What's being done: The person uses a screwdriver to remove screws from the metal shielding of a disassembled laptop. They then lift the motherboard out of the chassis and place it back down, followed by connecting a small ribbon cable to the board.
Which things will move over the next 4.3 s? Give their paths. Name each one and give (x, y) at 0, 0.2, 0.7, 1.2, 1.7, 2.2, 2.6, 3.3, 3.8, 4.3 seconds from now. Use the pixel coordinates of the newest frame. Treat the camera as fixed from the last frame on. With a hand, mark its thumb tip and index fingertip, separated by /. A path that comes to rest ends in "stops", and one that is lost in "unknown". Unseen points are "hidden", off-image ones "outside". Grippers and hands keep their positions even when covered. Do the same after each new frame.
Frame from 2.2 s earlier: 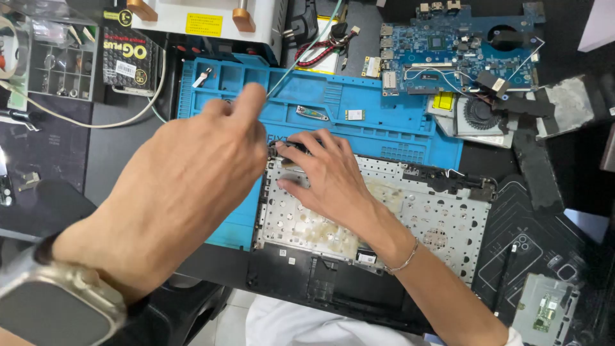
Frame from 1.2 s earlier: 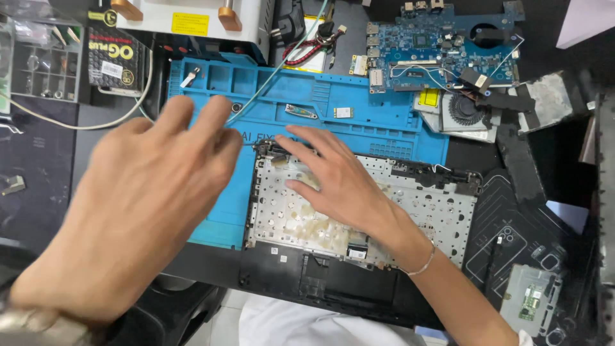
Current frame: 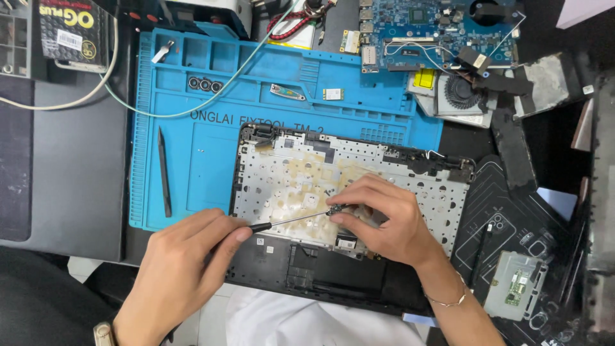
black-handled screwdriver: (267, 226) (268, 233) (270, 242) (269, 243) (272, 243) (272, 244) (270, 243) (269, 238) (278, 235) (279, 237)
left hand: (243, 236)/(242, 228) (242, 241)/(238, 238) (247, 254)/(240, 251) (243, 254)/(241, 249) (246, 256)/(245, 248) (247, 255)/(246, 247) (245, 255)/(247, 246) (250, 253)/(247, 242) (258, 249)/(254, 240) (257, 246)/(255, 245)
right hand: (334, 218)/(333, 202) (336, 223)/(332, 204) (338, 223)/(339, 220) (368, 205)/(367, 198) (360, 206)/(363, 199) (362, 203)/(367, 196) (361, 202)/(366, 195) (357, 203)/(359, 195) (343, 214)/(343, 201) (345, 218)/(341, 205)

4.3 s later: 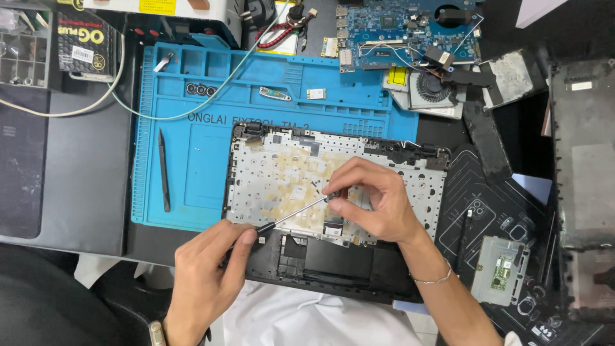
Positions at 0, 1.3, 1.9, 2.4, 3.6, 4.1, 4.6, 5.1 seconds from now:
left hand: (251, 233)/(249, 233) (251, 232)/(248, 231) (248, 232)/(246, 232) (247, 235)/(245, 236) (254, 242)/(248, 235) (262, 246)/(252, 234) (270, 240)/(260, 227) (259, 240)/(249, 226)

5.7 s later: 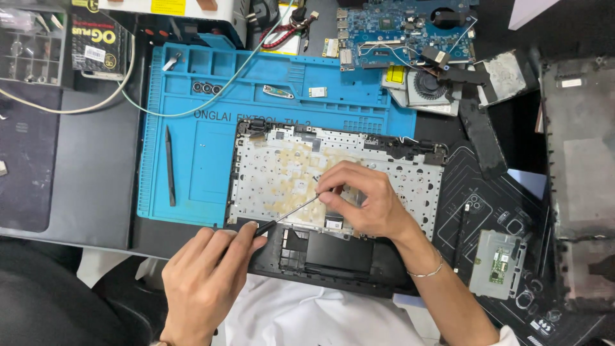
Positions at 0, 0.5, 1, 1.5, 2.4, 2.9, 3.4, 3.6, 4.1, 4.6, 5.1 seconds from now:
black-handled screwdriver: (272, 223) (276, 228) (253, 229) (255, 227) (242, 229) (245, 236) (248, 232) (252, 229) (161, 167) (181, 135) (187, 127)
left hand: (260, 238)/(250, 224) (262, 245)/(255, 227) (239, 244)/(231, 232) (239, 243)/(230, 229) (227, 243)/(220, 229) (231, 247)/(225, 233) (232, 246)/(225, 229) (235, 246)/(227, 227) (138, 188)/(141, 166) (137, 173)/(164, 132) (195, 149)/(155, 134)
right hand: (324, 197)/(321, 192) (327, 196)/(324, 195) (333, 179)/(329, 179) (326, 184)/(318, 182) (322, 190)/(319, 187) (322, 199)/(323, 192) (323, 196)/(323, 189) (323, 194)/(323, 187) (323, 188)/(323, 163) (325, 188)/(326, 178) (325, 184)/(326, 178)

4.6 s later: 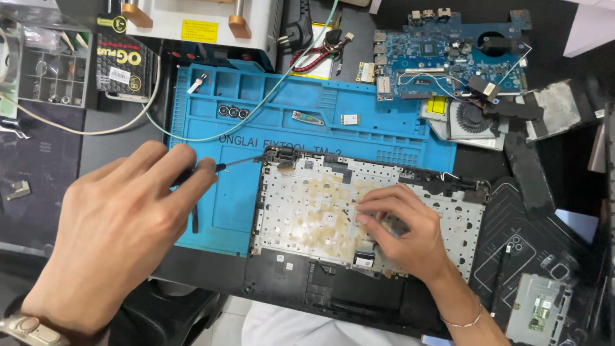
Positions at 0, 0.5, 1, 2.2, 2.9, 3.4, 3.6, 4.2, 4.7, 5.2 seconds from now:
black-handled screwdriver: (220, 167) (226, 159) (249, 157) (271, 150) (263, 151) (270, 152) (252, 151) (217, 155) (282, 257) (284, 256)
left hand: (176, 207)/(204, 165) (234, 182)/(195, 168) (224, 179)/(199, 171) (243, 175)/(230, 150) (230, 178)/(216, 155) (220, 188)/(226, 163) (222, 169)/(204, 159) (197, 178)/(189, 166) (261, 269)/(258, 258) (269, 269)/(267, 263)
right hand: (361, 219)/(364, 209) (361, 215)/(364, 208) (362, 215)/(363, 208) (364, 216)/(364, 208) (364, 216)/(365, 208) (363, 216)/(364, 208) (363, 216)/(364, 208) (365, 212)/(365, 205) (358, 241)/(356, 225) (376, 227)/(378, 212)

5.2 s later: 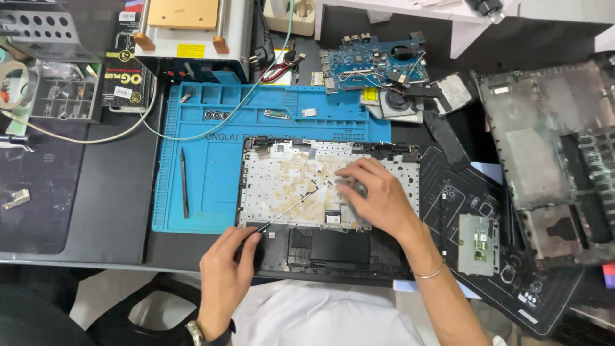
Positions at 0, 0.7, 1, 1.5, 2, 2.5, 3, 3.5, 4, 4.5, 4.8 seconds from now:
black-handled screwdriver: (268, 224) (283, 243) (291, 241) (298, 234) (299, 231) (295, 211) (281, 207) (282, 205) (308, 218) (302, 225) (302, 228)
left hand: (256, 235)/(253, 232) (280, 249)/(277, 240) (287, 245)/(284, 236) (285, 244)/(284, 232) (289, 240)/(287, 230) (284, 222)/(283, 212) (271, 218)/(269, 210) (270, 215)/(268, 209) (291, 222)/(293, 216) (285, 230)/(286, 222) (285, 235)/(287, 226)
right hand: (340, 188)/(340, 176) (342, 223)/(339, 212) (352, 218)/(348, 212) (361, 217)/(363, 213) (357, 220)/(357, 203) (361, 217)/(361, 203) (362, 217)/(360, 205) (362, 218)/(359, 205) (365, 216)/(363, 205) (367, 217)/(369, 209) (364, 221)/(367, 213)

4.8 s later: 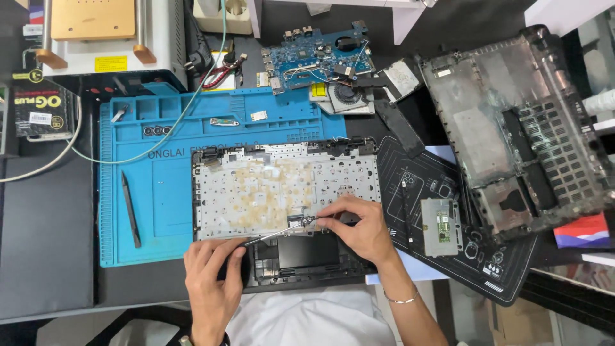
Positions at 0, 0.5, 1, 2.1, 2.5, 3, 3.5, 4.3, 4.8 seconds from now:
black-handled screwdriver: (258, 239) (257, 244) (240, 234) (169, 226) (164, 218) (179, 215) stops
left hand: (241, 250)/(240, 240) (237, 251)/(238, 243) (224, 243)/(222, 241) (165, 248)/(168, 249) (161, 235)/(157, 240) (209, 236)/(203, 229) (213, 234)/(206, 226) (218, 233)/(207, 222) (226, 235)/(223, 221)
right hand: (321, 221)/(323, 213) (320, 227)/(320, 222) (335, 210)/(345, 176) (327, 212)/(335, 172) (327, 211)/(335, 172) (333, 211)/(341, 173) (336, 210)/(341, 181) (340, 212)/(346, 192) (336, 220)/(341, 198)

